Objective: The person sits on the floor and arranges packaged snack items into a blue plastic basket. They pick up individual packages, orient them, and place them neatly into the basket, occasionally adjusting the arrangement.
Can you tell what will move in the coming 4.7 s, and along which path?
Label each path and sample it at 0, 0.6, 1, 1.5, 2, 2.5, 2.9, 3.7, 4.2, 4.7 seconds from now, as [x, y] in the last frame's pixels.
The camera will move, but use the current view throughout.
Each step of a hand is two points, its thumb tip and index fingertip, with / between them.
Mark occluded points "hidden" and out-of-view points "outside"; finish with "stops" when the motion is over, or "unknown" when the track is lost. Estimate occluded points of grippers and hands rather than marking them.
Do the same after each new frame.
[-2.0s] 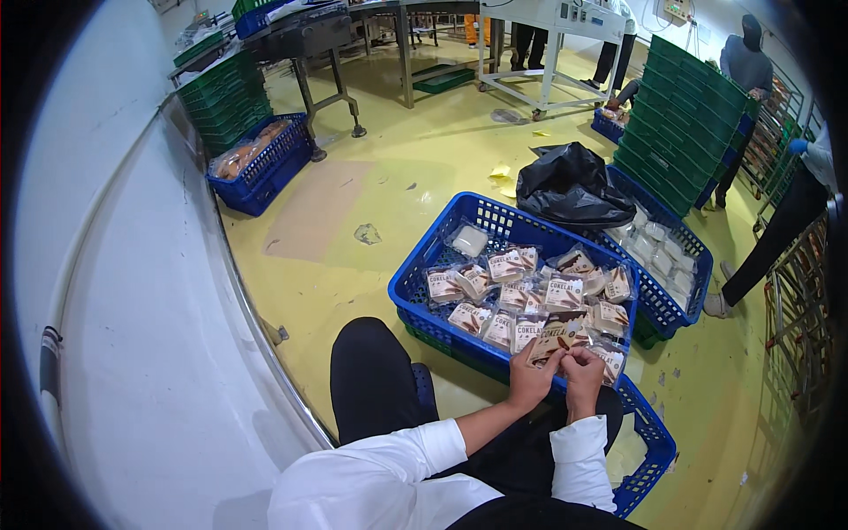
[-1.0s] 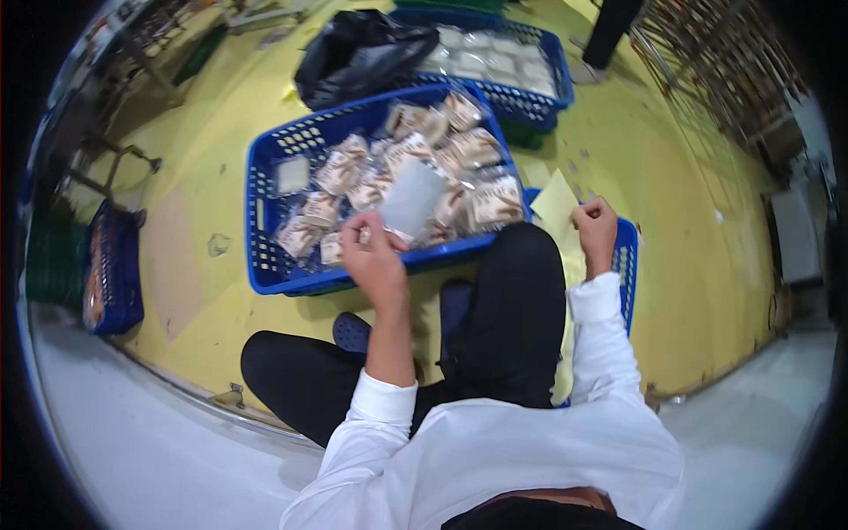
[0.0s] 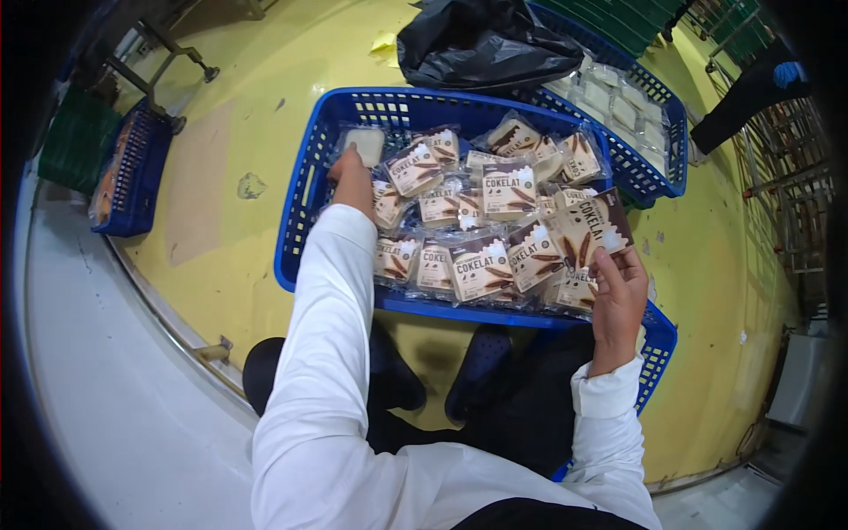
brown and cream Cokelat label: [592, 223] [600, 219] [639, 246] [607, 311] [521, 336] [507, 334] [448, 290] [368, 139] hidden hidden
wrapped sandwich packet: [362, 144] [460, 203] [539, 337] [507, 345] [509, 350] [500, 344] [444, 304] [368, 139] hidden hidden
Cokelat sandwich packet: [413, 167] [413, 167] [413, 167] [413, 167] [413, 167] [413, 167] [413, 167] [413, 167] [379, 140] [372, 142]
left hand: [356, 141]/[347, 161] [444, 211]/[420, 194] [506, 344]/[487, 296] [479, 321]/[491, 296] [455, 313]/[491, 290] [504, 338]/[481, 297] [456, 286]/[428, 264] [407, 161]/[395, 140] [384, 132]/[364, 105] [381, 143]/[380, 121]
right hand: [600, 249]/[605, 235] [603, 258]/[615, 227] [551, 331]/[613, 267] [604, 324]/[622, 299] [546, 334]/[566, 276] [538, 323]/[553, 277] [500, 333]/[493, 292] [579, 281]/[569, 254] [575, 298]/[558, 269] [573, 298]/[554, 273]

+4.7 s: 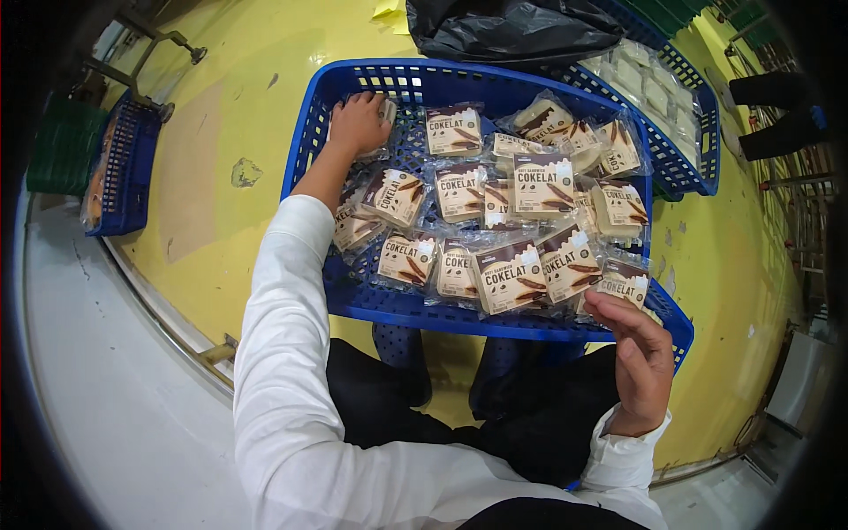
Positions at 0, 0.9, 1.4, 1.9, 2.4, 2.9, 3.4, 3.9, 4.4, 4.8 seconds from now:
Cokelat sandwich packet: [453, 130] [453, 130] [456, 132] [431, 127] [431, 127] hidden hidden hidden hidden hidden
Cokelat sandwich packet: [396, 193] [396, 193] [396, 193] [396, 193] [404, 157] [425, 121] [423, 134] [424, 122] stops
left hand: [383, 122]/[380, 96] [383, 118]/[355, 86] [466, 154]/[474, 121] [413, 178]/[434, 132] [401, 177]/[403, 124] [434, 144]/[394, 86] [407, 127]/[447, 106] [416, 137]/[446, 114] [421, 149]/[427, 105] [362, 240]/[355, 181]
right hand: [626, 347]/[602, 305] [637, 347]/[609, 308] [636, 348]/[606, 309] [641, 352]/[609, 314] [627, 358]/[599, 316] [619, 357]/[594, 313] [624, 360]/[598, 318] [629, 359]/[597, 318] [633, 361]/[599, 318] [636, 372]/[598, 326]

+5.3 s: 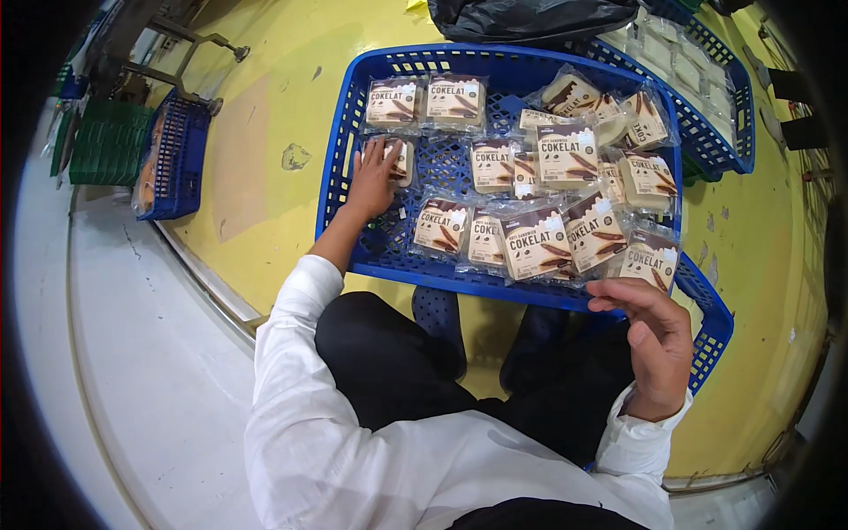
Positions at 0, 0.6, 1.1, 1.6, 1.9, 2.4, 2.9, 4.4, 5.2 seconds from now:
Cokelat sandwich packet: [493, 164] [500, 162] [451, 163] [444, 163] stops
Cokelat sandwich packet: [441, 225] [441, 225] [441, 225] [445, 226] [438, 226] [383, 157] stops
Cokelat sandwich packet: [537, 244] [537, 244] [537, 244] [537, 244] [537, 244] [537, 244] [537, 245] [382, 222] [385, 221]
left hand: [391, 185]/[402, 143] [503, 170]/[484, 161] [443, 169]/[428, 160] [450, 215]/[439, 221] [437, 213]/[435, 207] [410, 171]/[399, 134] [521, 236]/[498, 222] [402, 239]/[394, 196] [492, 236]/[468, 216]
right hand: [641, 330]/[609, 283] [633, 328]/[605, 284] [630, 329]/[599, 284] [626, 325]/[598, 277] [628, 322]/[600, 275] [641, 323]/[609, 277] [649, 318]/[621, 271] stops

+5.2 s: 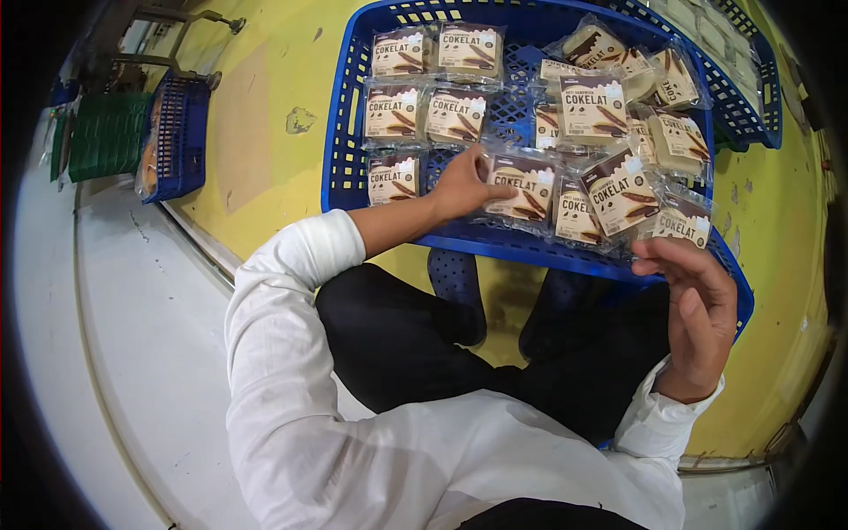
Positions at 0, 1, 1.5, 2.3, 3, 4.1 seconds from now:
Cokelat sandwich packet: [519, 187] [453, 186] stops
Cokelat sandwich packet: [594, 107] [594, 107] [594, 107] [434, 119] [388, 177] [380, 175]
Cokelat sandwich packet: [620, 192] [620, 192] [620, 192] [620, 192] [620, 192] [458, 107]
left hand: [511, 193]/[485, 172] [425, 186]/[418, 182] [445, 174]/[433, 167] [432, 123]/[420, 99] [397, 169]/[394, 143] [444, 88]/[453, 56]
right hand: [693, 299]/[656, 241] [695, 302]/[658, 243] [696, 303]/[661, 245] [699, 314]/[662, 256] [704, 308]/[665, 250] [724, 286]/[693, 227]

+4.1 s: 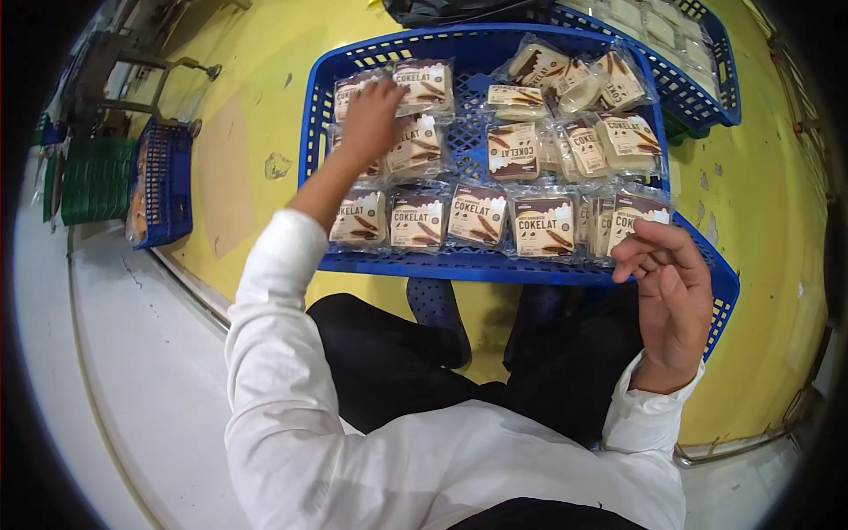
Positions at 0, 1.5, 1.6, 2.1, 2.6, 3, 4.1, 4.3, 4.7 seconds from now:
Cokelat sandwich packet: [515, 99] [501, 98] [503, 99] [468, 86] hidden hidden hidden hidden hidden
Cokelat sandwich packet: [538, 66] [533, 69] [530, 72] [554, 35] [496, 64] [499, 85] [475, 85] stops
Cokelat sandwich packet: [513, 148] [513, 148] [513, 148] [513, 148] [513, 148] [513, 148] [505, 137] [494, 118] [508, 157]
left hand: [402, 126]/[407, 94] [512, 120]/[498, 121] [513, 120]/[499, 123] [485, 118]/[461, 107] [511, 144]/[491, 107] [446, 109]/[444, 79] [507, 159]/[506, 142] [502, 147]/[505, 127] [466, 131]/[466, 107]
right hand: [672, 272]/[635, 223] [547, 83]/[550, 59] [543, 87]/[543, 63] [564, 40]/[571, 34] [512, 57]/[520, 56] [508, 77]/[526, 61] [529, 130]/[537, 123] [530, 100]/[529, 65] [519, 136]/[524, 136]

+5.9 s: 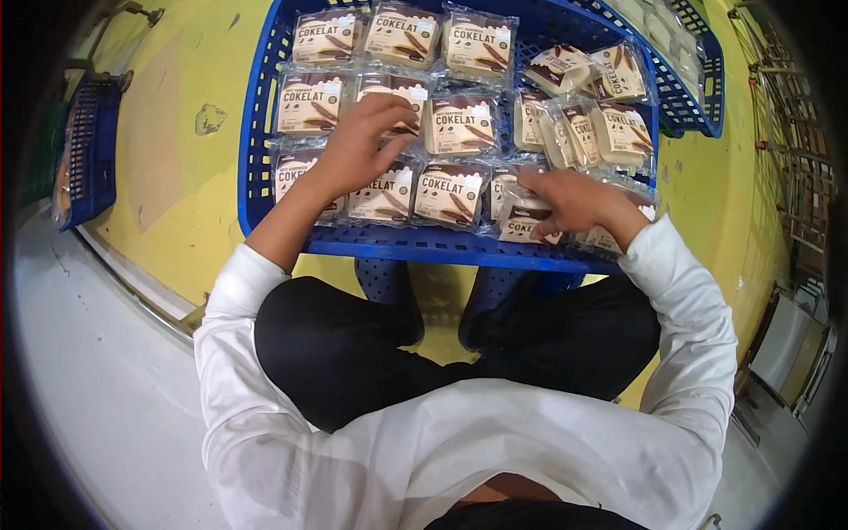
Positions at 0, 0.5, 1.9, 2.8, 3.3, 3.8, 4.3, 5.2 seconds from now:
Cokelat sandwich packet: [530, 217] [459, 114] [469, 125] stops
Cokelat sandwich packet: [559, 68] [559, 68] [540, 80] [540, 62] [535, 61] [535, 61] hidden hidden
Cokelat sandwich packet: [617, 70] [617, 70] [617, 70] [617, 70] [615, 72] [596, 52] [537, 55] [540, 59]
left hand: [408, 136]/[411, 121] [403, 151]/[421, 110] [386, 118]/[389, 70] [380, 116]/[382, 66] [380, 116]/[381, 65] [375, 117]/[376, 66] stops
right hand: [539, 233]/[522, 182] [462, 134]/[455, 82] [522, 73]/[536, 60] [530, 81]/[553, 52] [611, 70]/[640, 59] [612, 55]/[612, 68] [521, 75]/[540, 34] [592, 70]/[618, 45]

